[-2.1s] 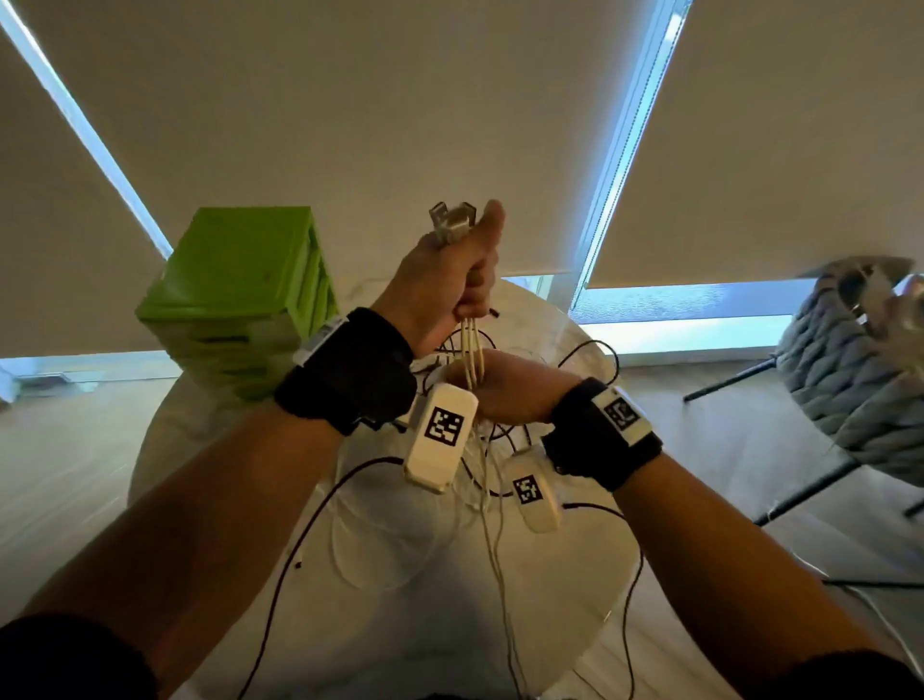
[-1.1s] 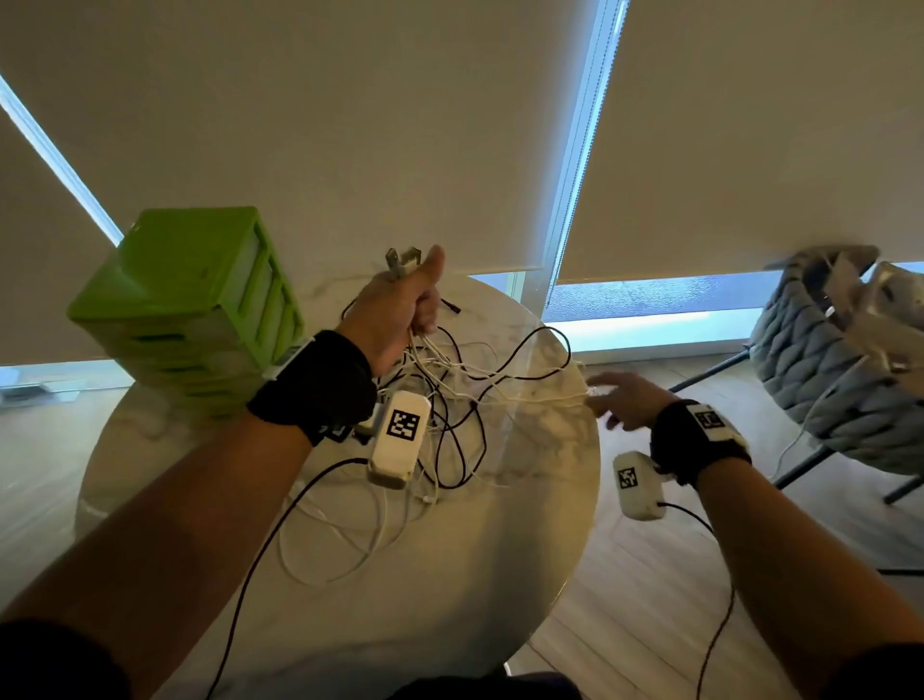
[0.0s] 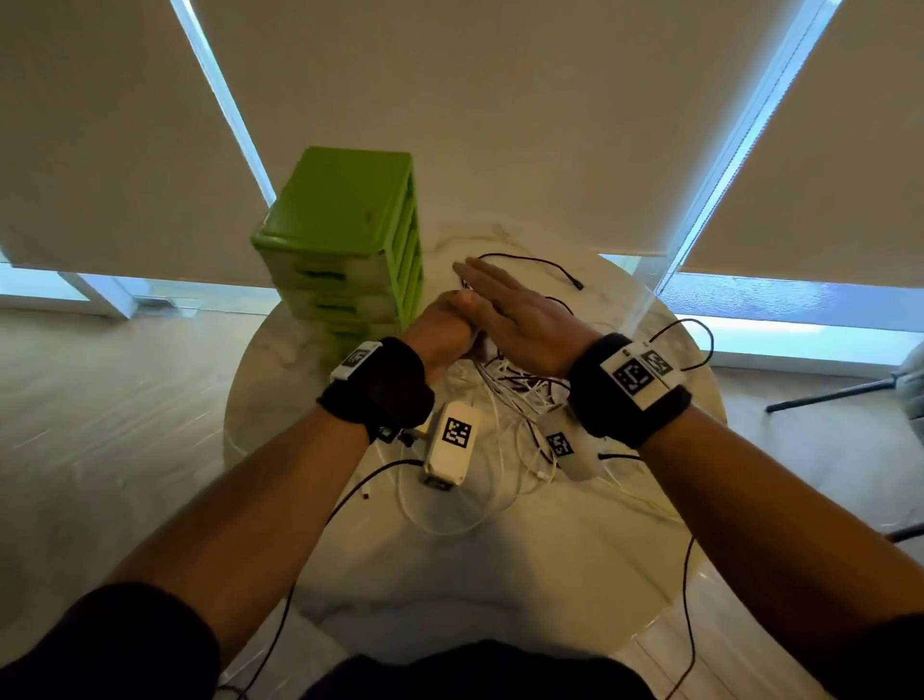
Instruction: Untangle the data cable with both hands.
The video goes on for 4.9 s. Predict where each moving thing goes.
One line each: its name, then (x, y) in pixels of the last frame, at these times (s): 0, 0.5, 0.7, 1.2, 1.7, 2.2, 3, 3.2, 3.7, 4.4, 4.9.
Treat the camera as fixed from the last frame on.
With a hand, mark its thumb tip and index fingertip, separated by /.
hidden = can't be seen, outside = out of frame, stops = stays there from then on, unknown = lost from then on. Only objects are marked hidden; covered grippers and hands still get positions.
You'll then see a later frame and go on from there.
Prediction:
bunch of white USB cables: (498, 393) (418, 379) (405, 397) (397, 424) (415, 425) (417, 422) (442, 389) (433, 372) (428, 368) (441, 379) (435, 377)
left hand: (485, 303)/(505, 321) (405, 283)/(414, 301) (380, 297)/(394, 309) (388, 327)/(397, 340) (418, 333)/(424, 343) (423, 334)/(430, 344) (417, 295)/(442, 303) (406, 279)/(435, 290) (412, 278)/(426, 283) (418, 272)/(452, 293) (424, 249)/(432, 273)
right hand: (461, 297)/(447, 270) (460, 322)/(480, 296) (490, 437)/(498, 402) (546, 340)/(545, 328) (539, 376)/(530, 366) (560, 320)/(544, 319) (531, 233)/(528, 228) (536, 191)/(531, 183) (478, 285)/(460, 287) (436, 300)/(417, 268) (426, 297)/(430, 293)

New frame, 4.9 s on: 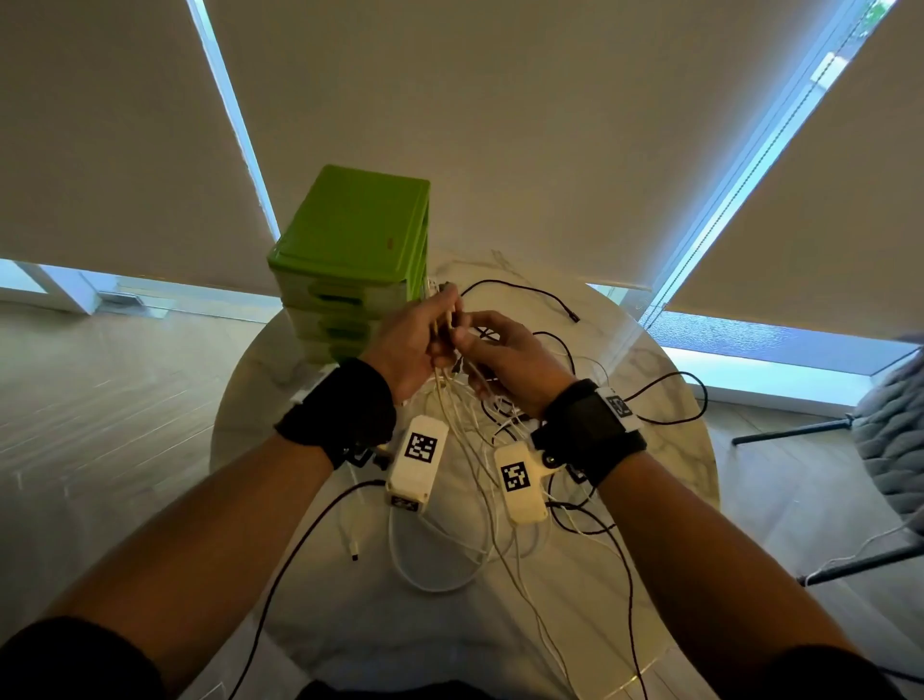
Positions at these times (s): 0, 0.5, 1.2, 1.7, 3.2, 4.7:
bunch of white USB cables: (456, 416) (424, 384) (464, 391) (442, 459) (469, 435) (640, 369)
left hand: (453, 285)/(460, 310) (427, 261)/(431, 246) (489, 240)/(507, 247) (491, 361)/(492, 383) (521, 291)/(525, 317) (692, 230)/(715, 255)
right hand: (454, 335)/(452, 328) (555, 314)/(552, 340) (461, 368)/(460, 384) (551, 241)/(537, 254) (522, 322)/(506, 239) (721, 478)/(741, 484)

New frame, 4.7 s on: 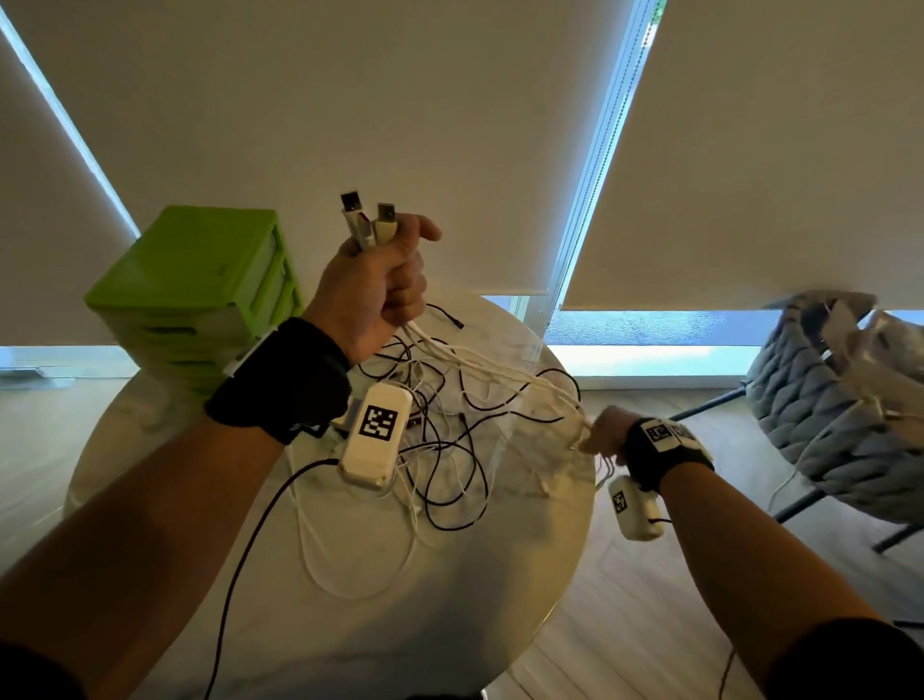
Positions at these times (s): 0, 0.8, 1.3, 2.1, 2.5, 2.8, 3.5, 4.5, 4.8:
bunch of white USB cables: (455, 355) (409, 394) (428, 408) (373, 445) (296, 390) (291, 388) (310, 386) (238, 419) (262, 429)
left hand: (413, 218)/(432, 237) (363, 242)/(390, 278) (411, 294)/(435, 312) (368, 362)/(376, 376) (242, 284)/(231, 334) (238, 278)/(226, 327) (241, 275)/(227, 321) (239, 331)/(237, 328) (254, 340)/(257, 331)
right hand: (577, 449)/(594, 452) (488, 431)/(490, 441) (614, 397)/(616, 399) (299, 306)/(319, 340) (316, 407)/(303, 439) (323, 410)/(317, 446) (366, 412)/(365, 441) (303, 379)/(301, 371) (312, 336)/(304, 327)

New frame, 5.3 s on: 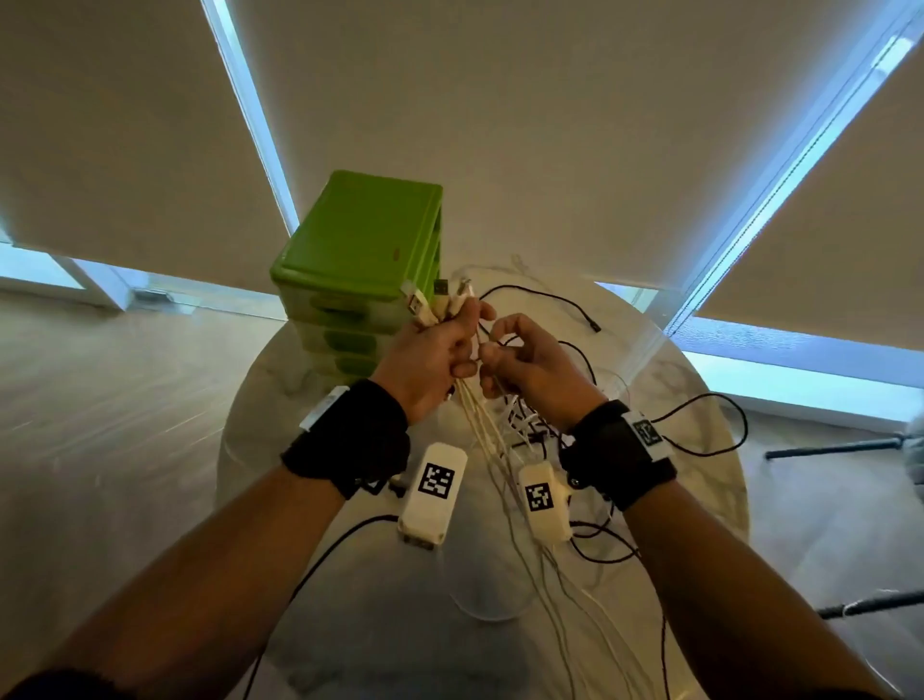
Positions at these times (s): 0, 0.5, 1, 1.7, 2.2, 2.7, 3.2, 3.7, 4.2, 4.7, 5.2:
bunch of white USB cables: (479, 416) (429, 385) (433, 392) (408, 354) (459, 362) (466, 388) (453, 376) (452, 387) (464, 386) (468, 398) (477, 384)
tangled black cable: (541, 419) (541, 419) (544, 415) (539, 375) (520, 404) (539, 388) (527, 362) (519, 403) (521, 371) (538, 398) (539, 402)
left hand: (476, 303)/(491, 320) (365, 206)/(392, 228) (479, 277)/(476, 295) (405, 233)/(419, 247) (489, 227)/(509, 243) (544, 288)/(539, 303) (461, 277)/(463, 289) (489, 279)/(494, 283) (449, 292)/(452, 301) (489, 299)/(499, 309) (498, 277)/(512, 296)
right hand: (481, 351)/(491, 343) (568, 337)/(562, 350) (580, 229)/(559, 230) (620, 285)/(608, 283) (492, 336)/(488, 325) (539, 264)/(522, 259) (618, 281)/(609, 280) (509, 328)/(498, 320) (582, 261)/(567, 274) (612, 218)/(608, 256) (608, 244)/(606, 284)

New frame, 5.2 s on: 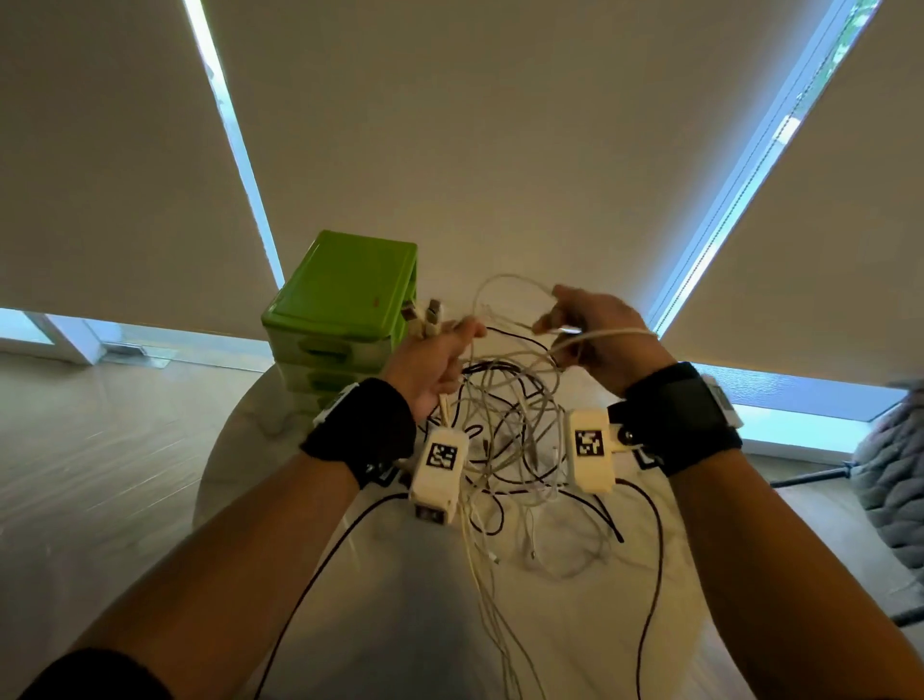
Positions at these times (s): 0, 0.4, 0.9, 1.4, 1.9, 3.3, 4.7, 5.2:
bunch of white USB cables: (450, 411) (475, 423) (462, 412) (467, 455) (453, 422) (494, 455) (478, 477) (455, 477)
tangled black cable: (505, 426) (506, 445) (508, 450) (495, 434) (497, 464) (511, 465) (498, 464) (498, 464)
left hand: (467, 318)/(479, 334) (494, 316)/(484, 327) (503, 341)/(507, 368) (468, 282)/(476, 299) (493, 338)/(508, 342) (513, 298)/(532, 307) (505, 307)/(518, 331) (456, 292)/(476, 314)
right hand: (556, 290)/(554, 322) (510, 321)/(477, 290) (588, 202)/(584, 206) (510, 308)/(534, 291) (560, 227)/(557, 222) (534, 329)/(522, 331) (549, 300)/(530, 310) (572, 363)/(570, 387)

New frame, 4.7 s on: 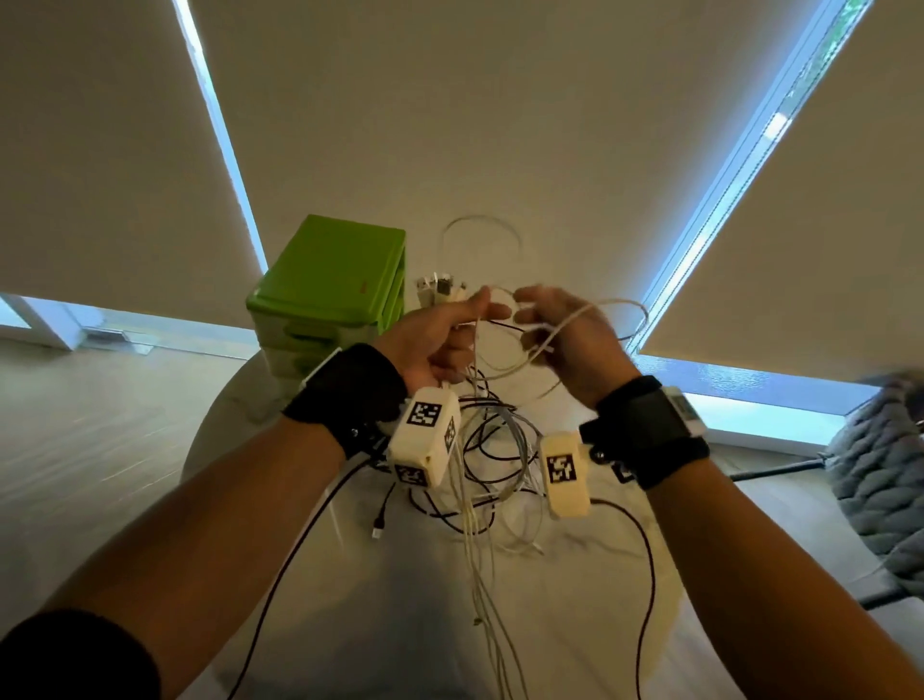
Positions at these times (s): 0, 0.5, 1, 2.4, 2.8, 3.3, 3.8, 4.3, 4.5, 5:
bunch of white USB cables: (462, 462) (440, 462) (394, 478) (407, 402) (433, 399) (455, 407) (437, 396) (415, 393) (430, 385) (404, 409)
tangled black cable: (484, 455) (484, 455) (484, 455) (484, 455) (484, 455) (484, 455) (502, 405) (492, 390) (497, 384) (488, 409)
left hand: (491, 294)/(504, 318) (443, 278)/(462, 300) (439, 304)/(442, 333) (329, 177)/(377, 210) (507, 330)/(508, 337) (484, 226)/(484, 242) (499, 329)/(510, 328) (439, 286)/(454, 308) (451, 267)/(466, 291) (372, 250)/(374, 288)
right hand: (534, 288)/(516, 298) (557, 351)/(555, 374) (704, 318)/(681, 326) (561, 355)/(567, 375) (579, 220)/(558, 260) (458, 387)/(458, 394) (524, 245)/(508, 280) (610, 286)/(601, 292) (595, 326)/(610, 307) (572, 312)/(567, 355)

